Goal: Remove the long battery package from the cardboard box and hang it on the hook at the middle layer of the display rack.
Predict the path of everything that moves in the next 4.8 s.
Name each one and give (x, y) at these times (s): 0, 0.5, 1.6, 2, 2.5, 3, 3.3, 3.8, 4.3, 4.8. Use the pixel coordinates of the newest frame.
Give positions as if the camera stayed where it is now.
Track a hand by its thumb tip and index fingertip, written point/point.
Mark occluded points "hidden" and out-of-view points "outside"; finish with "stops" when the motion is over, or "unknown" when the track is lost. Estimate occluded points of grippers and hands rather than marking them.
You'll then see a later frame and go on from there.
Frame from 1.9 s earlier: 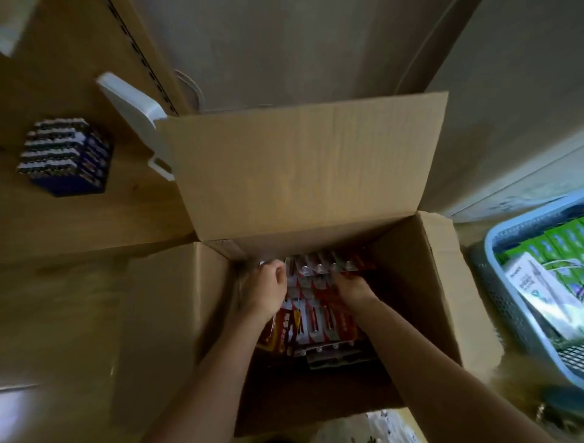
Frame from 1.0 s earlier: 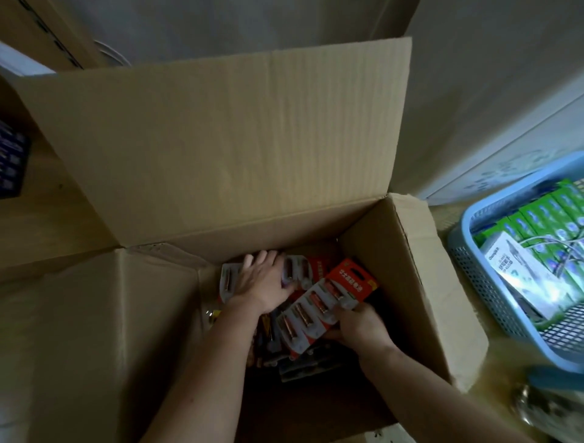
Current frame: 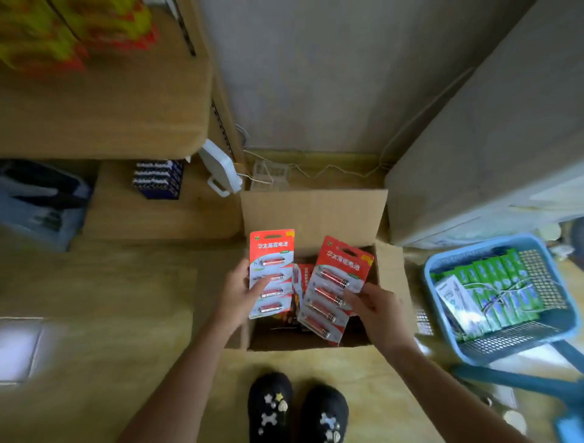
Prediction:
red and white four-battery pack: (272, 274) outside outside outside outside outside outside stops
red and white four-battery pack: (335, 290) (64, 174) outside outside outside outside outside stops
left hand: (273, 276)/(271, 265) outside outside outside outside outside outside outside (219, 265)/(222, 252) (280, 280)/(283, 274)
right hand: (347, 292)/(341, 294) (64, 165)/(33, 174) outside outside outside outside outside (116, 204)/(110, 194) (330, 265)/(317, 258) (336, 295)/(332, 292)

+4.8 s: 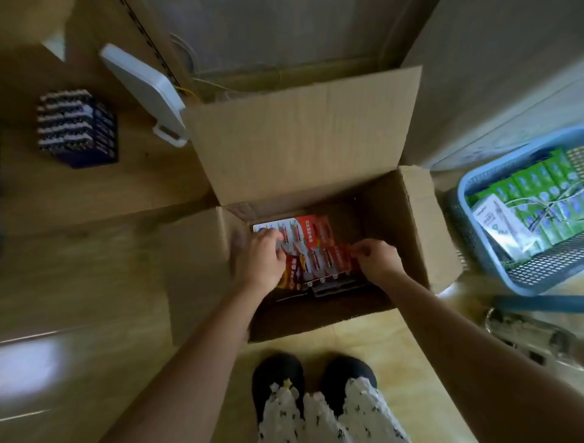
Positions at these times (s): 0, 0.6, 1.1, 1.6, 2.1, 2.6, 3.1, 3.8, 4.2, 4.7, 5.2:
red and white four-battery pack: (285, 235) (291, 233) (293, 221) outside hidden hidden hidden hidden hidden hidden hidden
red and white four-battery pack: (327, 262) (321, 258) (355, 233) hidden hidden hidden hidden hidden hidden hidden hidden
left hand: (279, 243)/(280, 235) (291, 230)/(281, 215) (286, 221)/(275, 225) unknown
right hand: (356, 249)/(349, 245) (332, 259)/(341, 254) (367, 229)/(374, 240) unknown

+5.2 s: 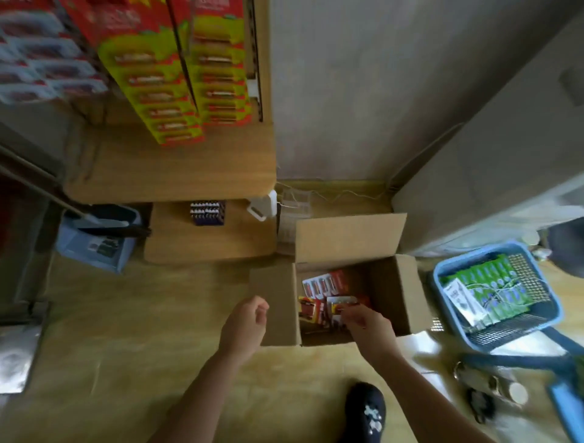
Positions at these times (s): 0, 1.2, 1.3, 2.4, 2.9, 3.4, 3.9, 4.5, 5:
red and white four-battery pack: (322, 286) (322, 286) (327, 284) (283, 273) (37, 249) outside (20, 156) (47, 113) (49, 74)
red and white four-battery pack: (345, 301) (353, 300) (353, 301) (344, 252) (71, 195) outside (25, 100) (52, 77) (53, 52)
left hand: (263, 303)/(269, 303) (339, 296)/(339, 291) (341, 295)/(341, 291) (278, 289)/(280, 273) outside outside outside outside outside
right hand: (346, 318)/(337, 314) (363, 312)/(361, 310) (361, 307)/(360, 303) (347, 226)/(341, 228) (20, 128)/(6, 132) outside outside outside/(14, 36) (22, 51)/(49, 27)

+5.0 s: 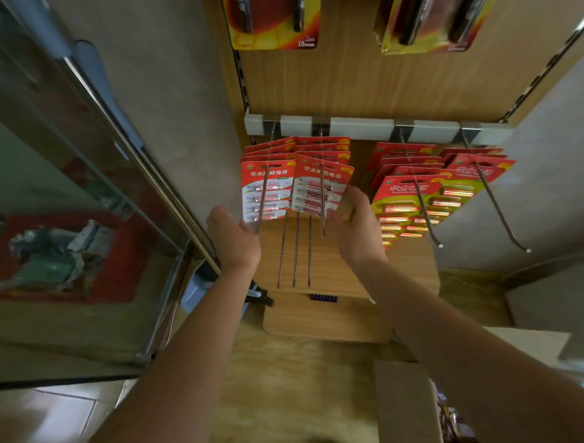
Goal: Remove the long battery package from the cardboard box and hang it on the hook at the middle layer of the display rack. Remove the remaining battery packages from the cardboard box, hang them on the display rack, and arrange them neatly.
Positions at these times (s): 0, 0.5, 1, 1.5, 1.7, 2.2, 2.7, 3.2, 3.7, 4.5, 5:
red and yellow two-battery pack: (442, 417) (442, 417) (442, 417) (442, 417) (442, 417) (436, 418) (433, 426) (452, 415) (511, 423) (357, 435) (306, 212)
red and yellow two-battery pack: (471, 426) (471, 426) (471, 426) (471, 426) (471, 426) (469, 428) (465, 423) (489, 417) (573, 428) (449, 376) (469, 139)
left hand: (238, 224)/(232, 212) (335, 355)/(340, 348) (485, 412)/(486, 412) (496, 425)/(493, 421) (466, 416)/(465, 411) (438, 416)/(434, 391) (429, 431)/(424, 399) (450, 419)/(442, 403) (528, 434)/(500, 409) outside/(352, 424) (319, 229)/(307, 189)
right hand: (329, 205)/(341, 184) (431, 370)/(418, 358) outside outside/(564, 440) (529, 435)/(517, 430) (480, 439)/(486, 417) (484, 433)/(486, 424) (503, 417)/(499, 411) outside (509, 374)/(483, 359) outside/(573, 56)

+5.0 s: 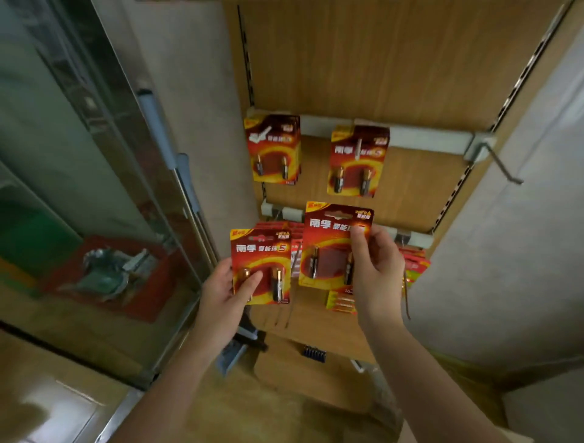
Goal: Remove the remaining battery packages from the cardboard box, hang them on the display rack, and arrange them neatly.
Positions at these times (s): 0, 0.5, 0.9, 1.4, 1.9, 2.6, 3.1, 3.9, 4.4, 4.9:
red and yellow two-battery pack: (261, 267) (267, 215) (265, 195) (256, 177) (268, 167) (274, 162) stops
red and yellow two-battery pack: (334, 247) (351, 206) (354, 187) (357, 177) stops
left hand: (262, 275)/(260, 256) (266, 215)/(263, 199) (259, 195)/(258, 177) (248, 178)/(250, 161) (257, 158)/(260, 152) (299, 262)/(299, 254) outside outside outside outside
right hand: (356, 227)/(349, 226) (375, 174)/(371, 177) (373, 153)/(368, 163) (357, 196)/(354, 178) (288, 163)/(290, 163) (342, 293)/(338, 278) outside outside outside outside

